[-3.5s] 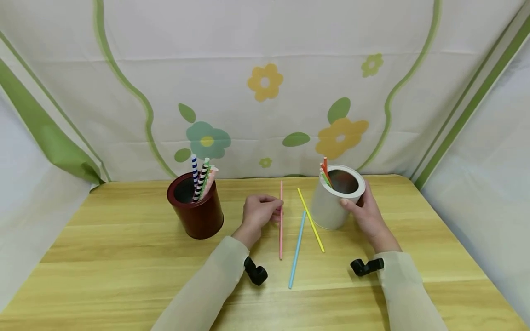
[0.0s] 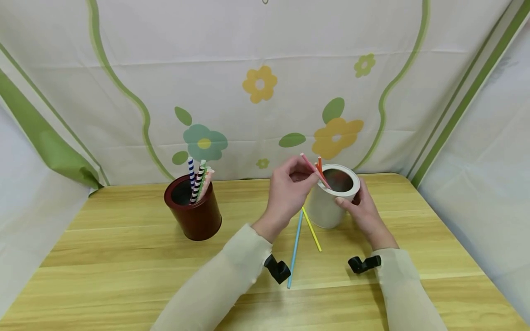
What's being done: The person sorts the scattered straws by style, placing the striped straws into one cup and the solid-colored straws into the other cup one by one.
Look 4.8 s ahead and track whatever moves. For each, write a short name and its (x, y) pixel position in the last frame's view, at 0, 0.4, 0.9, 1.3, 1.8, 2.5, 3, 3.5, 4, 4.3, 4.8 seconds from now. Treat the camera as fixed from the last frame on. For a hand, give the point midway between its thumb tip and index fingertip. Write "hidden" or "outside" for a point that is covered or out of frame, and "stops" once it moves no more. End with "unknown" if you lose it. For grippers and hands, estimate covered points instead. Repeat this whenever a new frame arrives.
left hand: (319, 172) (325, 179) (325, 178) (326, 180) (327, 180) (327, 182) (317, 181) (288, 200) (290, 223) stops

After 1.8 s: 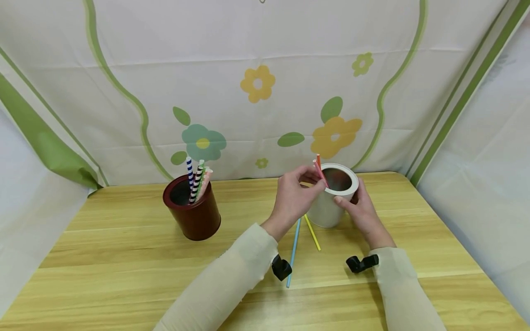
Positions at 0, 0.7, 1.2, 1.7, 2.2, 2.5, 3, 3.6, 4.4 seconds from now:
left hand: (325, 179) (326, 181) (315, 180) (287, 199) (289, 222) (291, 222) (293, 222) (295, 224) (296, 228)

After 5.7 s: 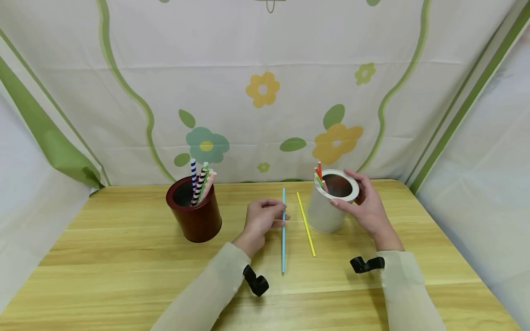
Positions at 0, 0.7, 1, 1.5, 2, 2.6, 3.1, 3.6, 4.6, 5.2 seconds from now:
solid light blue straw: (283, 231) (282, 212) (283, 202) (284, 179) (287, 168) (311, 177) (323, 184) (323, 185) (323, 177) (323, 177)
left hand: (285, 206) (277, 189) (274, 183) (269, 169) (274, 161) (305, 170) (323, 184) (327, 188) (327, 189) (319, 189)

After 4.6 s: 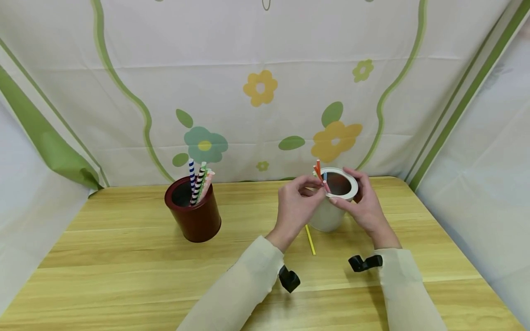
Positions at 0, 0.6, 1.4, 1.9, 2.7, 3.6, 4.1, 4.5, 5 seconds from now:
solid yellow straw: (307, 229) (307, 229) (307, 229) (307, 229) (307, 229) (300, 229) (301, 226) (290, 214) (286, 200)
left hand: (326, 187) (318, 187) (304, 206) (303, 212) (303, 213) (300, 216) (297, 216) (290, 202) (282, 189)

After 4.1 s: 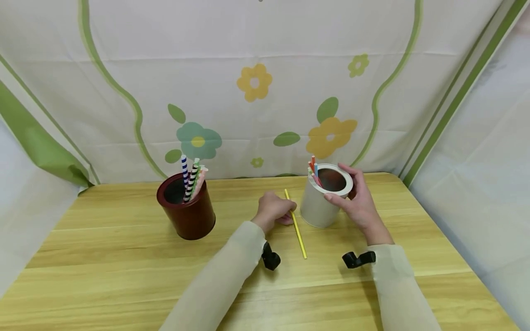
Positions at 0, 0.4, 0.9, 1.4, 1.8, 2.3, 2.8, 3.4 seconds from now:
solid yellow straw: (296, 223) (285, 212) (280, 198) (274, 172) (277, 161) (286, 158) (302, 169) (309, 173)
left hand: (292, 213) (285, 199) (277, 186) (270, 166) (273, 156) (282, 156) (299, 167) (309, 174)

